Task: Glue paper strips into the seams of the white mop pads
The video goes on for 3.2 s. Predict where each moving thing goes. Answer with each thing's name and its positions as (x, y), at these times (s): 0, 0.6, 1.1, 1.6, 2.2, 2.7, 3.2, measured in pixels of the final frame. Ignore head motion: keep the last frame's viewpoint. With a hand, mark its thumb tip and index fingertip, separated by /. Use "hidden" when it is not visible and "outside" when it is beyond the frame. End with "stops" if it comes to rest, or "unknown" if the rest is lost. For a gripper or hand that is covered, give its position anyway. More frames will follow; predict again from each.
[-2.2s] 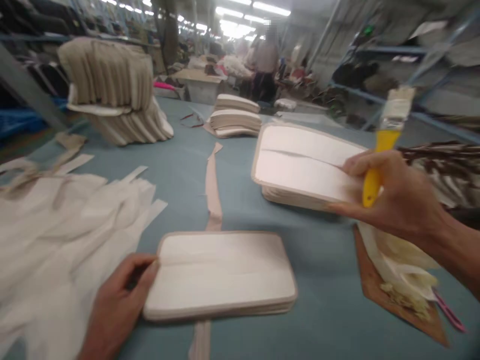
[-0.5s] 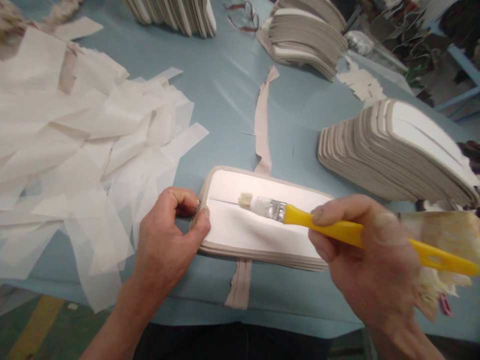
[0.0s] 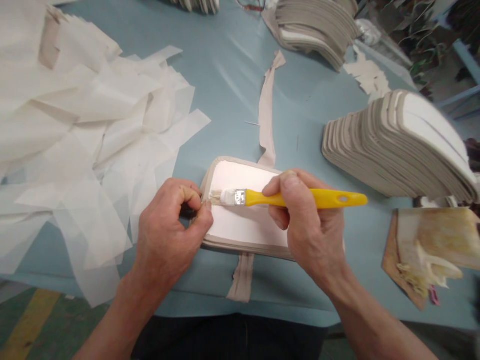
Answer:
yellow-handled glue brush: (283, 199) (354, 213) (429, 234) (387, 223) (286, 190) (377, 219) outside
right hand: (281, 167)/(269, 203) (356, 189)/(339, 215) (435, 216)/(411, 233) (361, 197)/(352, 226) (280, 158)/(263, 194) (381, 197)/(358, 219) (462, 208)/(421, 237)

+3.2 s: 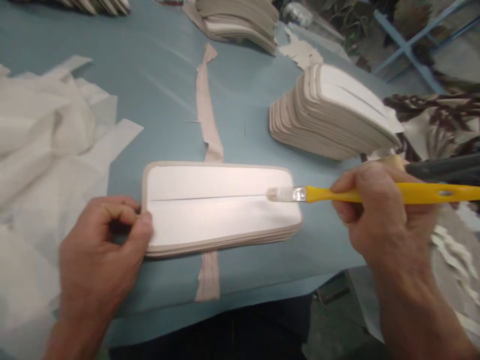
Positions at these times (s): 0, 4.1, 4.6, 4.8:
yellow-handled glue brush: (367, 194) hidden outside (280, 354)
translucent white paper strip: hidden (30, 326) outside outside
left hand: (140, 218)/(130, 227) outside unknown

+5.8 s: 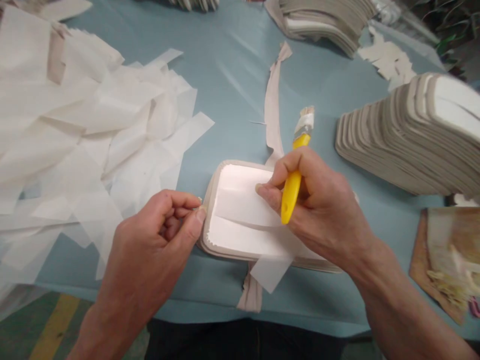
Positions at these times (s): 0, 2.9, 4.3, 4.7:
yellow-handled glue brush: (296, 165) (411, 205) outside outside
translucent white paper strip: (276, 218) (315, 220) stops
right hand: (265, 189)/(278, 190) (360, 213)/(373, 215) outside outside

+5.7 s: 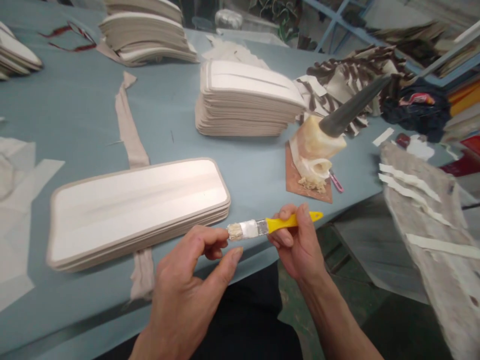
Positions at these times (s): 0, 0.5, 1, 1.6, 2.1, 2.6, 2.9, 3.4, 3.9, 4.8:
yellow-handled glue brush: (275, 224) (277, 227) (301, 234) (287, 234) (318, 240) (369, 249) (310, 231) (294, 228) (311, 235) (321, 238)
left hand: (227, 246)/(229, 247) (214, 241)/(221, 247) unknown
right hand: (302, 201)/(282, 220) (299, 215)/(274, 227) (335, 207)/(312, 229) (304, 207)/(290, 227) unknown

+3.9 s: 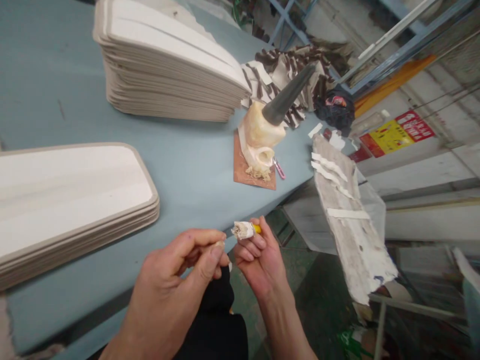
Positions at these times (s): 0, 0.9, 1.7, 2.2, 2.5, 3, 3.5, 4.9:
yellow-handled glue brush: (251, 229) (259, 231) (269, 238) (275, 242) (272, 241) (275, 242) (434, 266) (267, 247)
left hand: (220, 244)/(225, 250) (225, 248)/(230, 249) (241, 262)/(234, 267) (246, 243)/(247, 269) (267, 255)/(257, 281) (269, 263)/(259, 284) (260, 283)/(248, 304) (269, 256)/(260, 274)
right hand: (257, 209)/(256, 227) (276, 211)/(263, 227) unknown

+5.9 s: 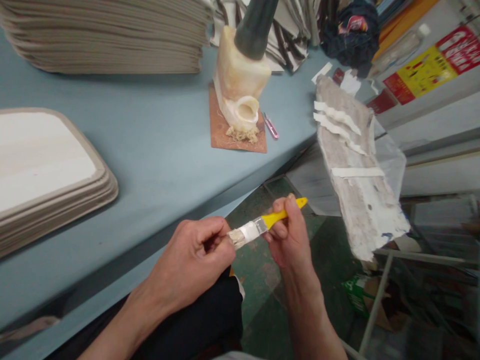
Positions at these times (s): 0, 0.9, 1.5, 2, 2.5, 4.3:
yellow-handled glue brush: (269, 221) (297, 223) (292, 216) (288, 210) (253, 213) (320, 198)
left hand: (230, 243)/(222, 259) (242, 245)/(233, 259) (239, 251)/(227, 266) (220, 227)/(211, 259) (222, 216)/(209, 261) (205, 244)/(192, 266)
right hand: (287, 192)/(274, 212) (341, 208)/(301, 224) unknown

